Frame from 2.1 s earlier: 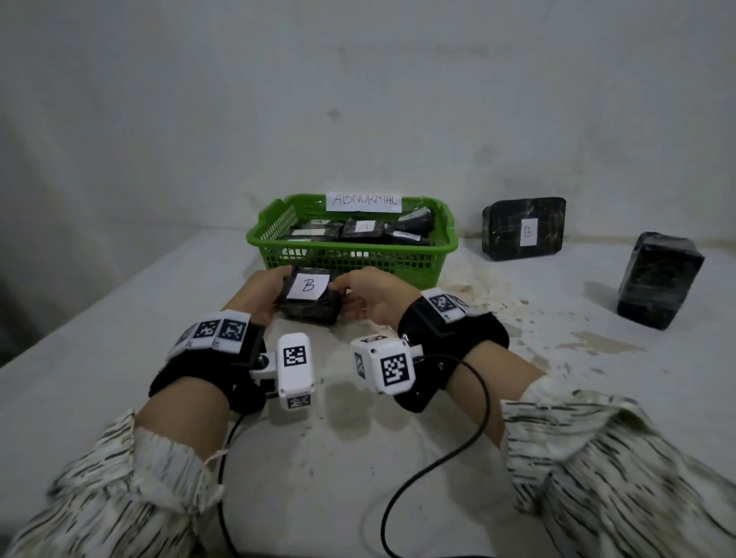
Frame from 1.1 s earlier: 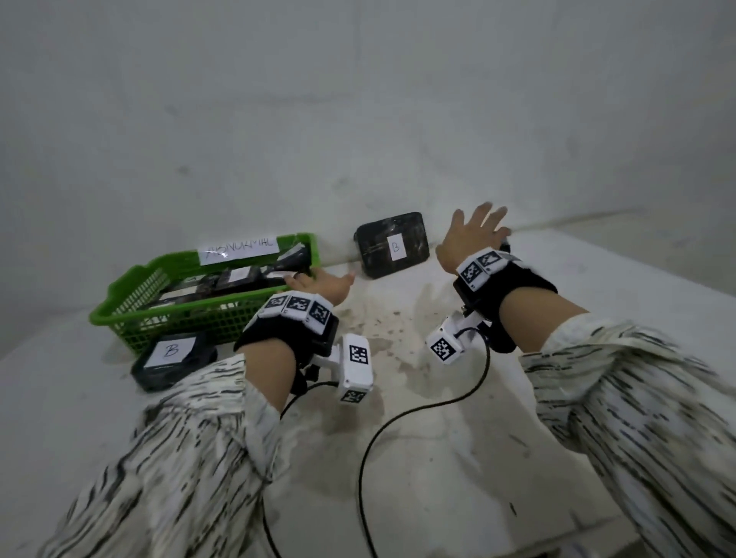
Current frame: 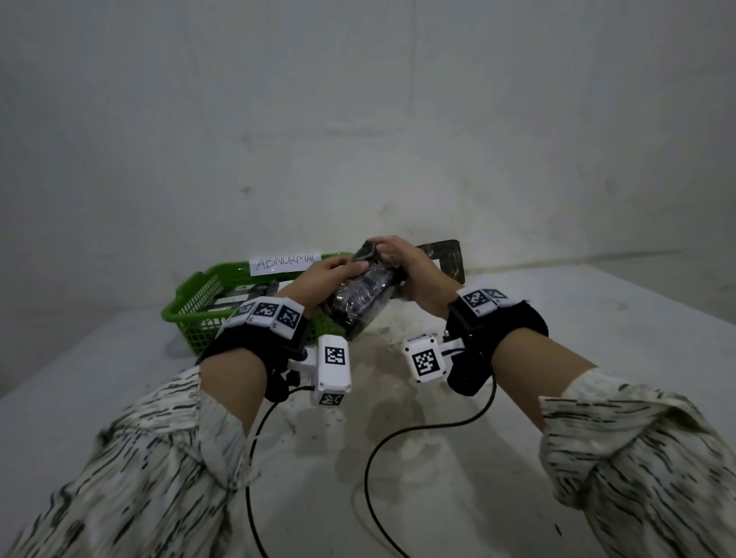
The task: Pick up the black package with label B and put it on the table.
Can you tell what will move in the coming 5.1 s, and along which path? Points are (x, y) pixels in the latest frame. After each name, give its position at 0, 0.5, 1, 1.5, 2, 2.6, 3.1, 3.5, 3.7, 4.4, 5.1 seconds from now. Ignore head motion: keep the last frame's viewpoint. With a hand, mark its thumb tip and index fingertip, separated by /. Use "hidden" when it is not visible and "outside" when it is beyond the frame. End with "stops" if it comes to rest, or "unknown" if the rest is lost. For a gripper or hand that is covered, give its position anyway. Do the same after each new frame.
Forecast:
oblong black package with label B: (365, 290) (341, 287) (351, 276) (351, 292) (352, 290) (362, 287) (360, 296) (349, 294) (350, 295) (342, 288) (338, 305)
left hand: (368, 266)/(371, 267) (345, 266)/(342, 257) (349, 264)/(333, 255) (346, 269)/(338, 247) (343, 263)/(342, 252) (331, 260)/(333, 247) (349, 264)/(349, 264) (345, 268)/(336, 255) (345, 273)/(336, 257) (339, 286)/(325, 253) (334, 275)/(332, 266)
right hand: (375, 249)/(366, 246) (356, 262)/(359, 250) (358, 279)/(383, 251) (360, 272)/(363, 273) (349, 274)/(351, 276) (349, 269)/(358, 261) (357, 264)/(346, 279) (345, 275)/(339, 283) (347, 290)/(340, 288) (351, 299)/(340, 278) (349, 269)/(358, 265)

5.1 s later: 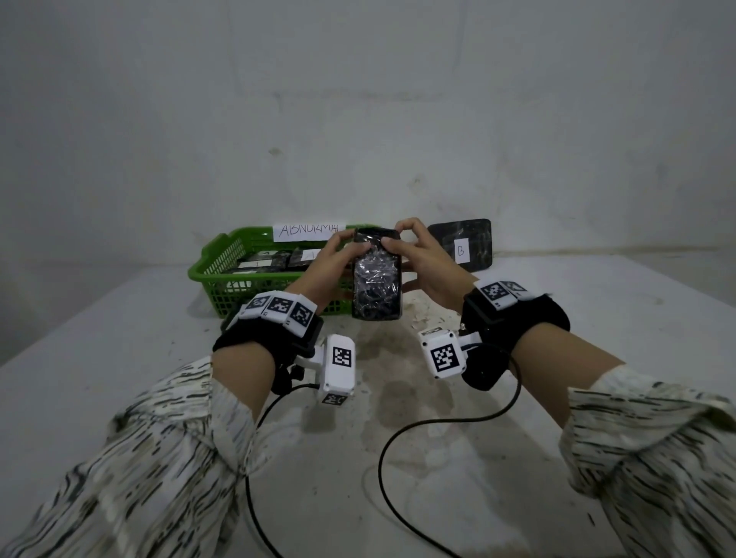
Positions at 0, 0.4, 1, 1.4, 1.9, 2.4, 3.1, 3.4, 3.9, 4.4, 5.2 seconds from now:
oblong black package with label B: (377, 275) (373, 268) (380, 261) (373, 257) (376, 264) (368, 271) (383, 263) (381, 260) (367, 258) (370, 251) (386, 236)
left hand: (368, 246)/(365, 236) (367, 249)/(360, 227) (374, 253)/(364, 227) (367, 247)/(364, 230) (351, 233)/(373, 247) (372, 241)/(379, 244) (374, 247)/(378, 244) (373, 244)/(368, 236) (349, 231)/(370, 248) (346, 232)/(372, 246) (338, 225)/(365, 249)
right hand: (384, 239)/(394, 237) (376, 246)/(387, 229) (364, 276)/(380, 235) (369, 283)/(369, 243) (396, 235)/(391, 220) (379, 233)/(374, 233) (376, 265)/(383, 229) (370, 270)/(376, 234) (364, 255)/(369, 236) (363, 252)/(367, 229) (380, 252)/(398, 201)

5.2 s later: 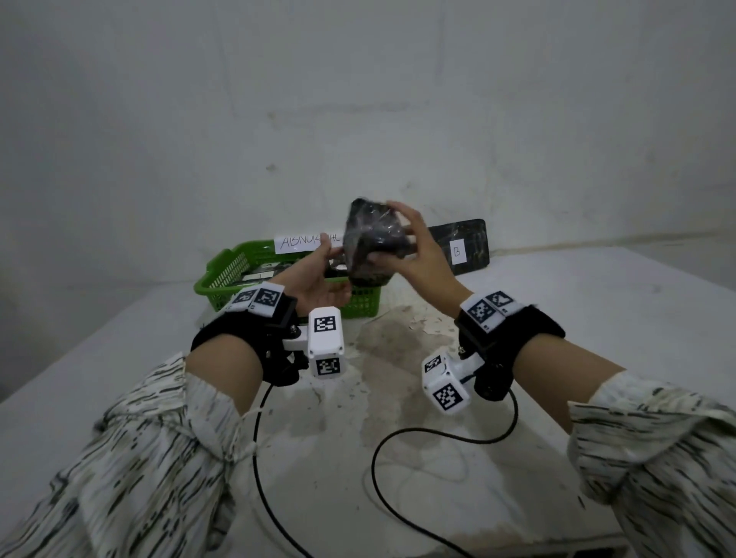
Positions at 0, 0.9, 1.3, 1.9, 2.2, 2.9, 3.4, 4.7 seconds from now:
oblong black package with label B: (375, 242) (385, 252) (369, 246) (360, 253) (360, 275) (343, 312) (342, 318) (305, 339)
left hand: (330, 234)/(357, 255) (383, 239)/(374, 236) (357, 224)/(362, 236) (352, 270)/(333, 227) (335, 257)/(344, 245) (320, 286)/(319, 267) (316, 303)/(318, 273) (297, 323)/(291, 326)
right hand: (369, 256)/(384, 208) (399, 229)/(378, 248) (366, 231)/(369, 235) (363, 252)/(372, 235) (374, 269)/(359, 280) (337, 286)/(335, 295) (339, 306)/(338, 318) (308, 319)/(312, 326)

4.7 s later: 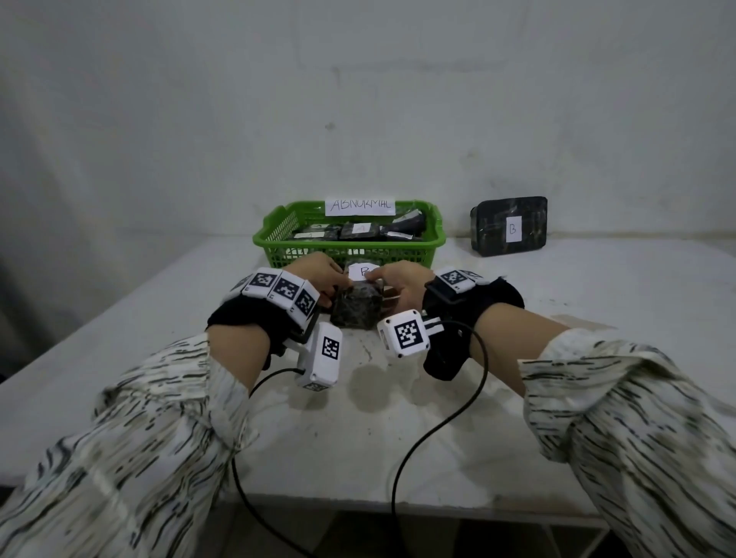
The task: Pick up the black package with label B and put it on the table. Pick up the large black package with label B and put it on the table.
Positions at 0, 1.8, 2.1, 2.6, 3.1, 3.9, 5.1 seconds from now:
large black package with label B: (509, 225) (491, 216) (489, 229) (464, 233) (455, 228) (432, 204) (432, 205)
left hand: (352, 282)/(345, 284) (444, 234)/(428, 239) (460, 178)/(453, 194) (450, 184)/(444, 186) (443, 201)/(430, 199) (420, 214)/(416, 208) (413, 163)/(446, 187)
right hand: (362, 279)/(366, 286) (479, 200)/(497, 182) (494, 162)/(485, 184) (468, 187)/(464, 198) (453, 200)/(450, 207) (419, 218)/(442, 203) (439, 181)/(430, 181)

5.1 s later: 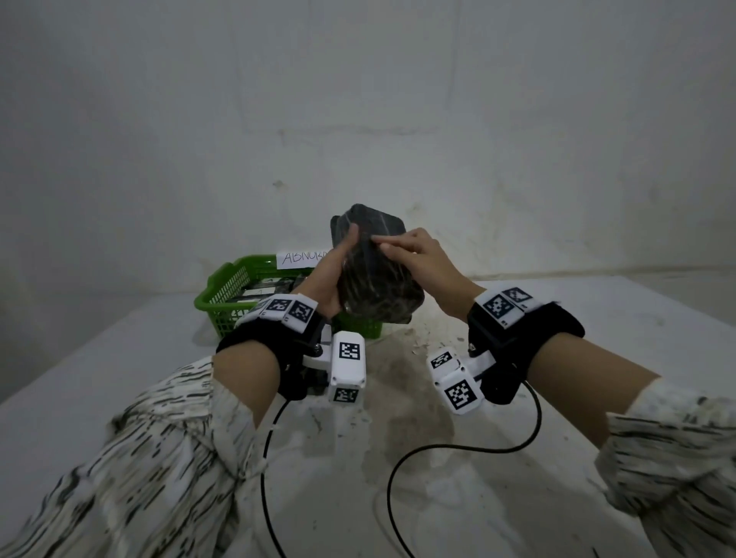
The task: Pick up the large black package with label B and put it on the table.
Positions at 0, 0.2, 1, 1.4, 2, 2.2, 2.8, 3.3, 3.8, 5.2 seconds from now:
large black package with label B: (376, 263) (373, 264) (379, 274) (382, 275) (372, 261) (375, 266) (371, 262) (373, 255) (387, 254) (401, 271)
left hand: (353, 226)/(388, 246) (368, 246)/(377, 251) (367, 227)/(359, 243) (371, 245)/(368, 242) (361, 245)/(349, 227) (363, 247)/(351, 231) (351, 245)/(338, 235) (366, 237)/(328, 226) (371, 244)/(362, 224) (384, 235)/(378, 211)
right hand: (379, 242)/(372, 241) (389, 233)/(402, 225) (381, 225)/(397, 220) (381, 236)/(394, 222) (364, 263)/(381, 232) (361, 281)/(384, 236) (384, 292)/(378, 239) (370, 269)/(381, 234) (374, 261)/(384, 226) (396, 250)/(405, 229)

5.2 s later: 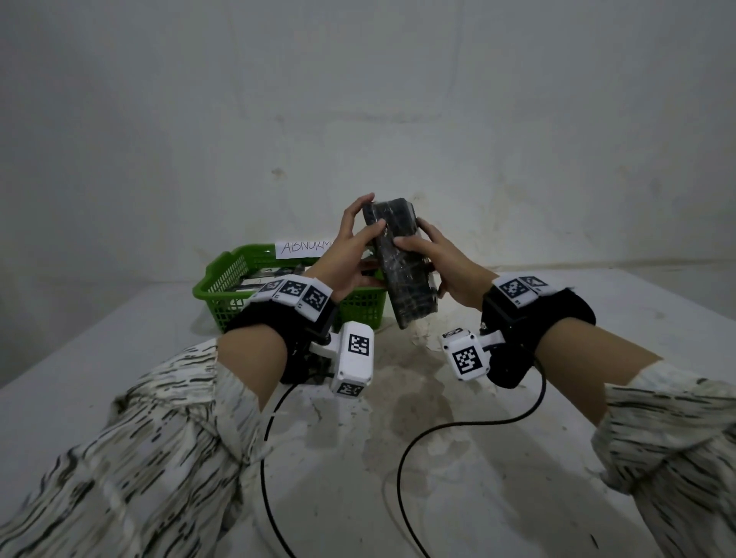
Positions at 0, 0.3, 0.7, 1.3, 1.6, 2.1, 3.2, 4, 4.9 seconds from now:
large black package with label B: (403, 261) (410, 259) (399, 259) (415, 267) (402, 268) (396, 270) (386, 259) stops
left hand: (386, 224)/(380, 199) (387, 216)/(386, 198) (381, 234)/(353, 222) (380, 228)/(369, 228) (382, 236)/(381, 215) (379, 234)/(379, 219) (368, 242)/(368, 218) (362, 228)/(372, 217) (365, 222)/(376, 224)
right hand: (398, 240)/(407, 218) (395, 225)/(391, 219) (404, 215)/(384, 238) (376, 229)/(417, 198) (386, 230)/(406, 201) (386, 228)/(384, 213) (381, 257)/(383, 209) (380, 229)/(386, 199) (393, 251)/(400, 202)

